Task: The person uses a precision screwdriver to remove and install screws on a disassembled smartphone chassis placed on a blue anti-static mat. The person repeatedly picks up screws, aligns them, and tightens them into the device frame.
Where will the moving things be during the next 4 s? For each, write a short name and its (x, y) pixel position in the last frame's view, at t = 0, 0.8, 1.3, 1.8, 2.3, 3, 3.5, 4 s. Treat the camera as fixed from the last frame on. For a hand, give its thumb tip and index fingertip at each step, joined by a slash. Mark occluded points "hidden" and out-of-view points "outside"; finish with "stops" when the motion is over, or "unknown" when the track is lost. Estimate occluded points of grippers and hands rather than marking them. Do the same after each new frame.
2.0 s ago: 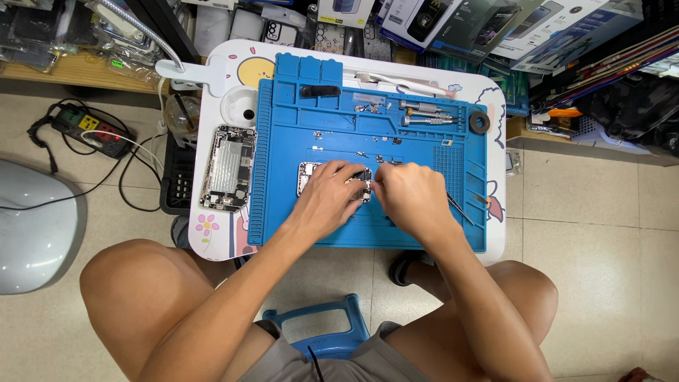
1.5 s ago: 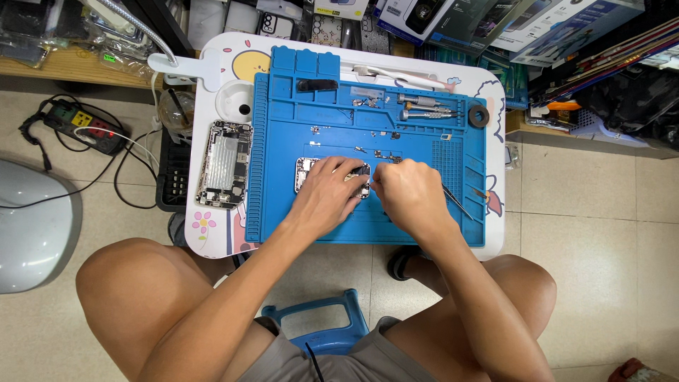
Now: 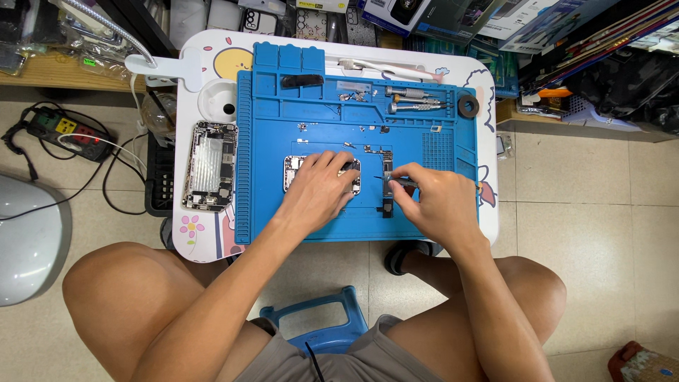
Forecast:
open smartphone chassis with smooth metal interior: (323, 175) (323, 175) (323, 175) (345, 173) (343, 207) stops
blue-grey precision screwdriver: (402, 183) (409, 167) (411, 158) (392, 174) (388, 183) (386, 190) (382, 194) (379, 197)
left hand: (349, 196)/(353, 177) (349, 194)/(348, 180) (352, 193)/(354, 171) (363, 179)/(364, 139) (350, 176)/(358, 165) (354, 175)/(357, 174) (352, 178)/(353, 173) (352, 180)/(352, 178)
right hand: (396, 181)/(394, 178) (396, 165)/(395, 166) (405, 157)/(390, 161) (372, 166)/(364, 175) (361, 176)/(355, 188) (358, 182)/(346, 187) stops

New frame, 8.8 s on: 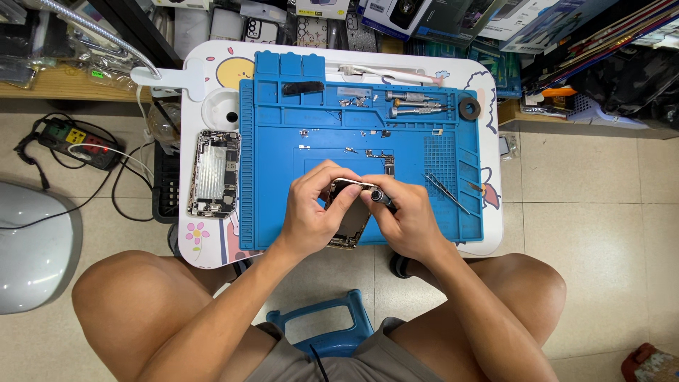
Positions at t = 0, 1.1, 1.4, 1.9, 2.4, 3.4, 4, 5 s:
open smartphone chassis with smooth metal interior: (348, 214) (340, 180) (331, 181) stops
blue-grey precision screwdriver: (382, 198) (404, 171) (388, 168) (374, 168) (389, 171) (428, 185) (427, 184) (417, 180)
left hand: (356, 183)/(361, 181) (324, 160)/(331, 154) (315, 163)/(321, 164) (314, 162)/(314, 164) (314, 163)/(312, 163) (345, 213)/(342, 218) (344, 214)/(342, 216) (349, 172)/(361, 175)
right hand: (367, 191)/(353, 186) (383, 171)/(378, 164) (376, 172)/(374, 168) (370, 174)/(371, 171) (378, 161)/(375, 167) (431, 167)/(404, 186) (429, 166)/(402, 184) (386, 172)/(384, 170)

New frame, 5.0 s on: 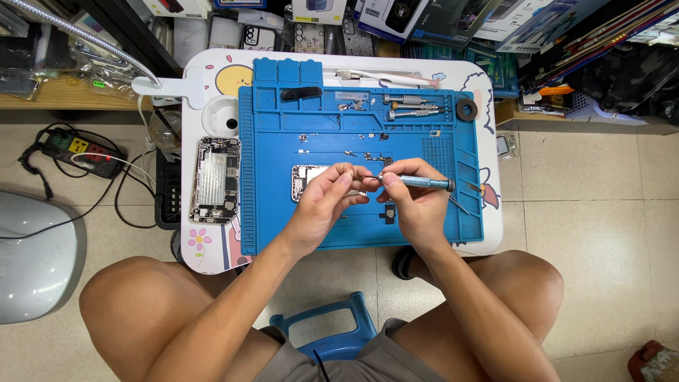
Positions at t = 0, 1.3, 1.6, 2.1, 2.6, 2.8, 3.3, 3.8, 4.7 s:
blue-grey precision screwdriver: (416, 181) (412, 187) (416, 184) (406, 169) (380, 171) stops
left hand: (348, 175)/(360, 178) (356, 180)/(363, 178) (355, 178)/(362, 174) (353, 205)/(355, 186) stops
right hand: (384, 175)/(383, 172) (377, 181)/(377, 177) (382, 177)/(381, 174) (382, 164)/(381, 169) (368, 171)/(371, 175) (367, 170)/(370, 175) (364, 170)/(369, 176) (364, 170)/(370, 176) (363, 175)/(375, 153)

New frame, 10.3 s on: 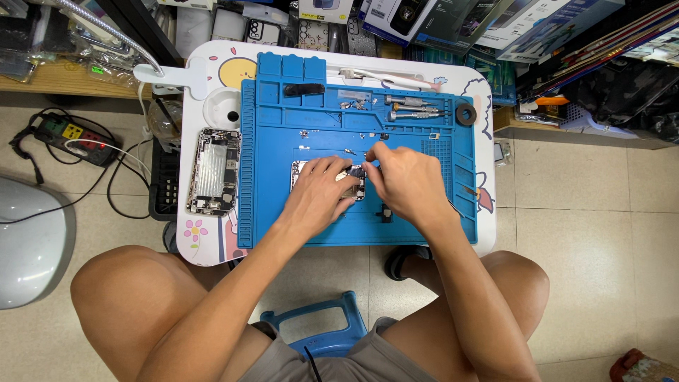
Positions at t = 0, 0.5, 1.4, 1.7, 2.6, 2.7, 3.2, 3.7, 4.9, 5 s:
blue-grey precision screwdriver: (373, 164) (373, 164) (368, 169) (369, 166) (366, 168) stops

